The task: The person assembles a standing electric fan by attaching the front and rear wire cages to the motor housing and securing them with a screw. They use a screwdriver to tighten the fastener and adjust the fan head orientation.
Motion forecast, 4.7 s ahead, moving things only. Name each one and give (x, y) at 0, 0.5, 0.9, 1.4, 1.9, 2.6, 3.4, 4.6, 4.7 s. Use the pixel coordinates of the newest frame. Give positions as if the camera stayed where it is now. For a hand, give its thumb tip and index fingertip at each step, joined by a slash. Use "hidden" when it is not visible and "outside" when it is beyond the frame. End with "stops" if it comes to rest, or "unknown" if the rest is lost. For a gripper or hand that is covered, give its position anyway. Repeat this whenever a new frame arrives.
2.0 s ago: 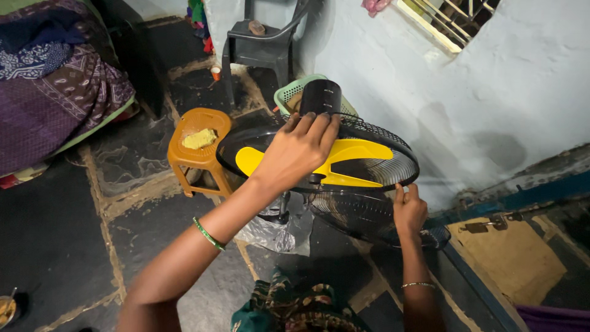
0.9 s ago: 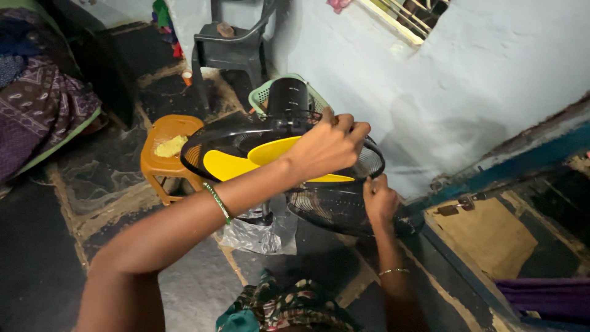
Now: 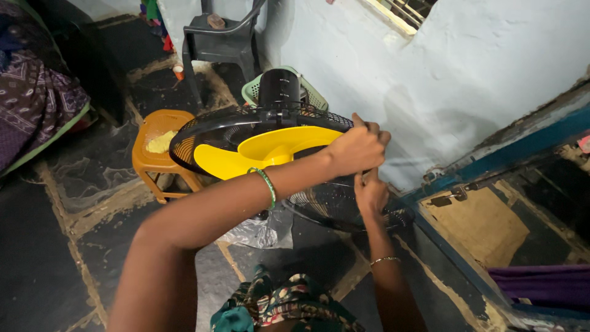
black standing fan with yellow blades: (275, 145) (275, 143) (274, 146) (274, 146) (274, 146) (280, 145) (283, 144) (290, 140) (290, 141)
black front wire fan cage: (337, 203) (336, 201) (337, 203) (336, 204) (336, 203) (332, 208) (334, 230) (311, 227) (310, 229)
left hand: (366, 155)/(365, 143) (367, 153)/(367, 146) (367, 149)/(366, 142) (367, 149)/(364, 141) (353, 148)/(354, 136) (235, 136)/(237, 112) (216, 139)/(222, 115) (202, 142)/(196, 124) (197, 143)/(193, 128)
right hand: (357, 172)/(369, 170) (357, 172)/(365, 174) (357, 170)/(364, 169) (354, 171)/(361, 168) (351, 176)/(359, 173) (347, 188)/(356, 196) stops

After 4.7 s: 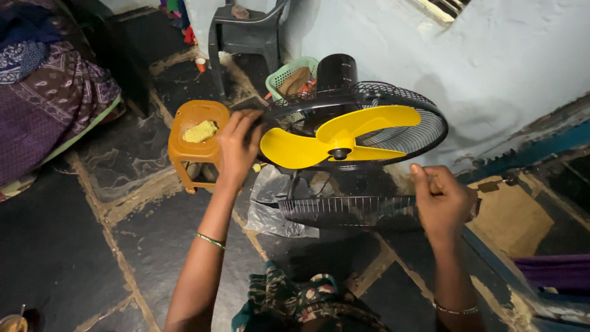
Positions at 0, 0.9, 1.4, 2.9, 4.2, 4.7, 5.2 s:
black front wire fan cage: (371, 211) (355, 190) (340, 204) (347, 209) (340, 196) (339, 182) (340, 168)
left hand: (260, 126)/(260, 110) (255, 179)/(267, 175) (290, 179)/(302, 166) (295, 182)/(309, 169) (304, 188)/(318, 175) (296, 178)/(306, 164) (333, 174)/(320, 156)
right hand: (413, 169)/(421, 175) (424, 161)/(425, 180) (427, 187)/(426, 207) (437, 202)/(435, 214) (425, 166)/(426, 185) (415, 139)/(419, 158) (413, 122)/(421, 137)

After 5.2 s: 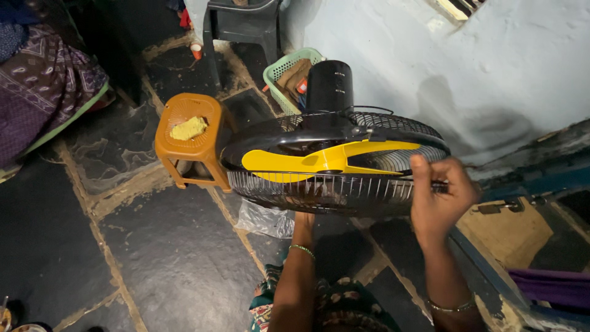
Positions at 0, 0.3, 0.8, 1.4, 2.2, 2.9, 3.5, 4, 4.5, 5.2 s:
black standing fan with yellow blades: (332, 146) (331, 147) (329, 147) (331, 147) (326, 144) (323, 148) (318, 147) (313, 145) stops
black front wire fan cage: (334, 191) (331, 185) (328, 173) (328, 170) (323, 168) (324, 170) (319, 170) (311, 168) stops
left hand: (327, 189)/(314, 170) (282, 189)/(295, 167) (280, 187)/(291, 168) (282, 185)/(291, 168) (278, 185)/(291, 167) (273, 186)/(286, 166) (272, 187)/(286, 166) (272, 190)/(288, 168) (271, 196)/(287, 170) (271, 195)/(289, 170)
right hand: (417, 158)/(425, 176) (408, 151)/(424, 163) (397, 133)/(408, 127) (385, 148)/(393, 125) (376, 145)/(386, 123) (425, 173)/(446, 132) (421, 174)/(454, 139) (416, 192)/(432, 164) (416, 183)/(393, 175) (390, 183)/(372, 169)

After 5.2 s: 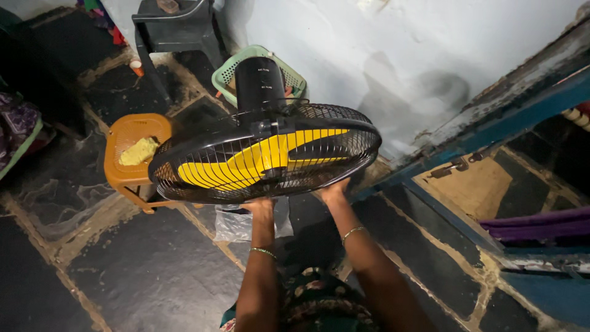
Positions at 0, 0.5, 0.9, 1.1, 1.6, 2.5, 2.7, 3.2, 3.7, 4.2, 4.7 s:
black standing fan with yellow blades: (265, 145) (269, 143) (275, 141) (274, 144) (275, 145) (272, 147) (267, 143) (265, 143) (266, 141) (265, 139) (259, 134)
black front wire fan cage: (267, 166) (273, 165) (278, 164) (278, 166) (279, 168) (276, 175) (271, 170) (269, 169) (269, 163) (266, 159) (262, 152)
left hand: (233, 200)/(246, 170) (231, 192)/(242, 166) (236, 186)/(242, 166) (233, 186)/(242, 165) (236, 185)/(245, 166) (239, 180)/(248, 162) (235, 180)/(244, 162) (232, 182)/(242, 163) (232, 184)/(240, 166) (235, 191)/(241, 169) (243, 186)/(249, 171)
right hand: (345, 164)/(326, 153) (341, 160)/(318, 157) (331, 164)/(307, 163) (332, 163)/(309, 159) (334, 164)/(308, 159) (329, 157)/(301, 155) (326, 157)/(297, 158) (323, 159)/(299, 163) (328, 134)/(340, 85) (226, 137)/(233, 98) (219, 126)/(229, 93)

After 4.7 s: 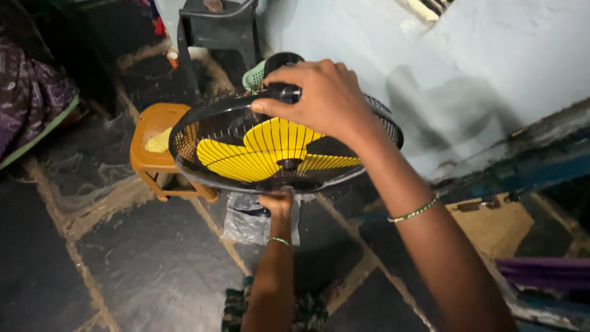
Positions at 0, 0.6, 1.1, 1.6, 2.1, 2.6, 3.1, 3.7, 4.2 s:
black standing fan with yellow blades: (287, 132) (286, 132) (293, 132) (292, 134) (279, 141) (281, 141) (279, 143) (279, 142) (300, 142)
black front wire fan cage: (286, 150) (286, 151) (293, 152) (293, 154) (281, 161) (283, 161) (280, 163) (279, 164) (300, 159)
left hand: (259, 183)/(267, 169) (253, 186)/(264, 170) (208, 173)/(214, 157) (204, 169)/(211, 155) (180, 143)/(190, 128) (187, 133)/(197, 122) (222, 118)/(218, 99) (193, 168)/(208, 151) (246, 188)/(260, 162)
right hand: (257, 112)/(271, 82) (258, 110)/(273, 80) (264, 110)/(277, 84) (268, 114)/(280, 86) (273, 115)/(282, 88) (280, 113)/(287, 86) (290, 116)/(297, 89) (288, 119)/(295, 90) (281, 122)/(290, 95)

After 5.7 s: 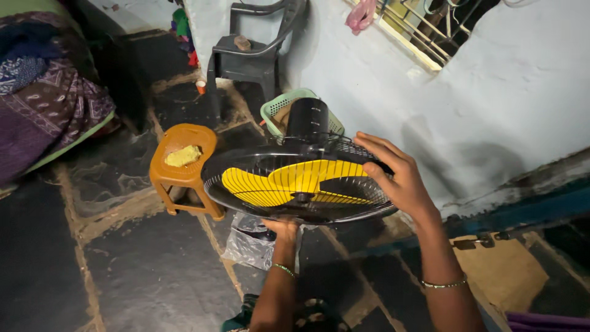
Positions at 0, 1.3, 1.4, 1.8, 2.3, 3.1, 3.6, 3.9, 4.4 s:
black standing fan with yellow blades: (303, 174) (299, 170) (299, 171) (295, 171) (289, 171) (284, 169) (283, 168) (282, 168) (297, 169)
black front wire fan cage: (301, 191) (297, 188) (296, 188) (292, 188) (285, 189) (281, 190) (281, 189) (279, 189) (296, 189)
left hand: (260, 210)/(273, 191) (255, 210)/(262, 192) stops
right hand: (361, 164)/(356, 139) (382, 174)/(396, 152) (396, 172)/(403, 154) (402, 170)/(403, 160) (401, 181)/(398, 169) (389, 191)/(385, 182) (383, 194)/(380, 186) (390, 190)/(382, 182) (331, 161)/(335, 135)

